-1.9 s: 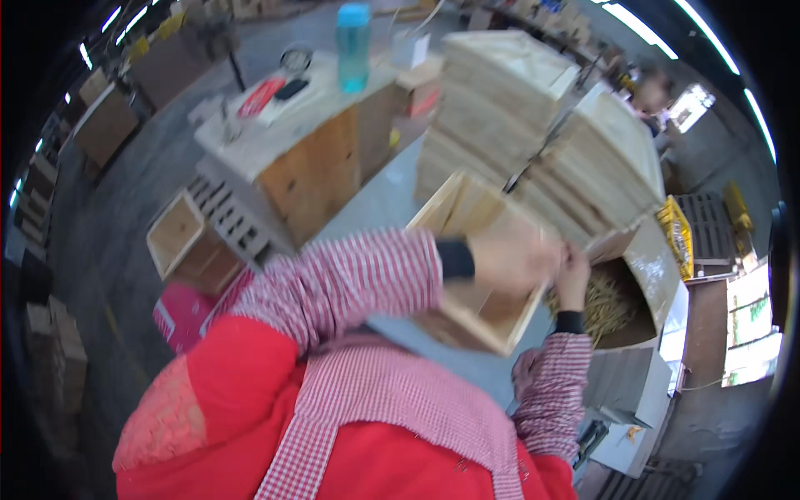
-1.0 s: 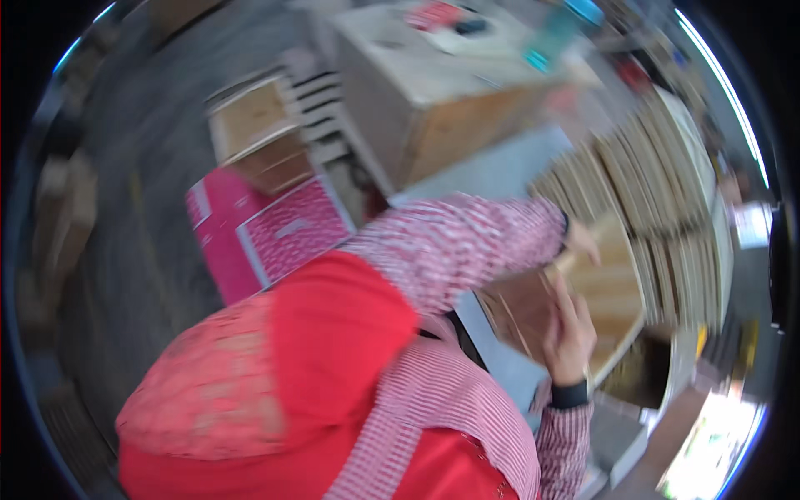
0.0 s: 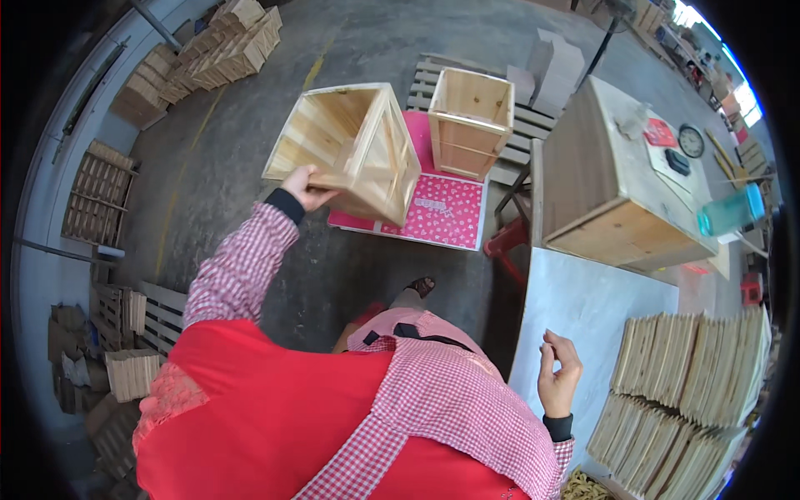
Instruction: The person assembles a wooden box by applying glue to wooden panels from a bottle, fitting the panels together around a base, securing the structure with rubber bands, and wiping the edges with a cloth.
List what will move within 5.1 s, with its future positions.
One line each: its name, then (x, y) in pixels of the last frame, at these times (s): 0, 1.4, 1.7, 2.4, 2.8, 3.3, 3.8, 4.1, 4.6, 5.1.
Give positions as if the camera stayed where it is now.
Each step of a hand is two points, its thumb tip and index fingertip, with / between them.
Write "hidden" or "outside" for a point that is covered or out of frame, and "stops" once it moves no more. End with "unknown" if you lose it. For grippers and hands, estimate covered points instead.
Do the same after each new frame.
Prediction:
open wooden box: (348, 150) (396, 107) stops
grooved wooden panel: (715, 468) (715, 468) (715, 468) (723, 451) (707, 456) (711, 477) hidden (622, 417) (523, 380) (514, 354)
left hand: (319, 168)/(329, 170) (397, 117)/(398, 126) (505, 270)/(511, 267) (686, 495)/outside outside (688, 491)/(695, 495) (676, 499)/(709, 473) (588, 403)/(603, 393) (501, 367)/(508, 363) (482, 354)/(489, 349)
right hand: (549, 346)/(551, 333) (506, 422)/(508, 422) (476, 430)/(473, 431) (524, 424)/(524, 421) (505, 368)/(507, 367) (521, 391)/(524, 392) (525, 421)/(528, 424) (456, 446)/(458, 448) (542, 443)/(554, 447) (553, 407)/(563, 408)

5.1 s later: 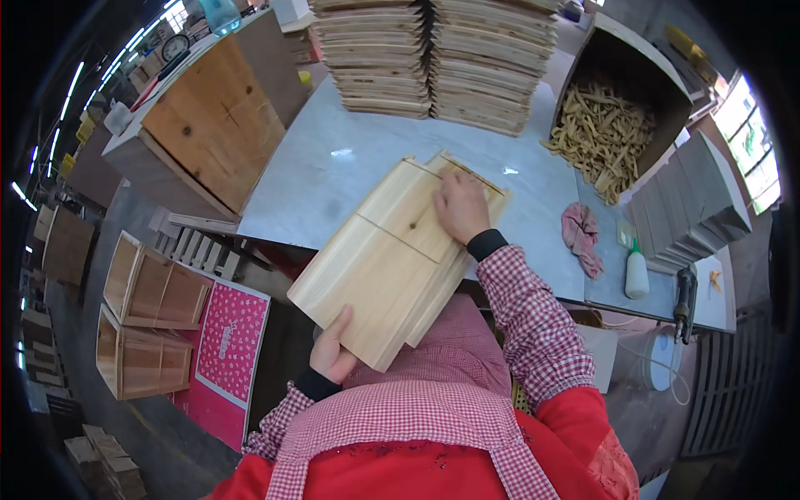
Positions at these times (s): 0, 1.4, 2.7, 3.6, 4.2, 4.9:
grooved wooden panel: (375, 260) (398, 254) (392, 256) (386, 267) (394, 259) hidden
grooved wooden panel: (444, 278) (461, 254) (457, 270) (475, 213) (456, 261) hidden
white glue bottle with green nozzle: (636, 272) (496, 160) (459, 157) (413, 204) (501, 258) (539, 205)
left hand: (349, 309)/(355, 297) (366, 302)/(369, 294) (370, 301)/(374, 295) (372, 298)/(377, 289) (370, 295)/(375, 287) unknown
right hand: (442, 196)/(446, 181) (495, 153)/(515, 149) (458, 150)/(476, 139) (412, 199)/(430, 182) (506, 257)/(522, 235) (551, 198)/(554, 202)

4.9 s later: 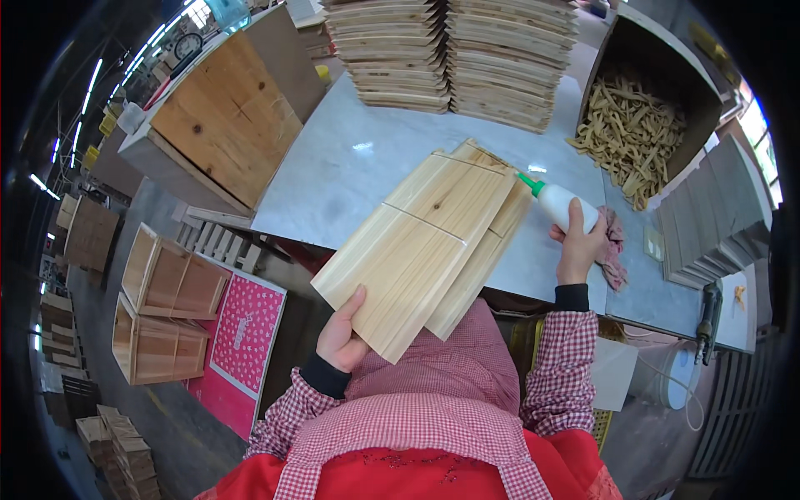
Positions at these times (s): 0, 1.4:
white glue bottle with green nozzle: (564, 206) (497, 291)
right hand: (576, 199)/(580, 204) (515, 294)/(530, 271)

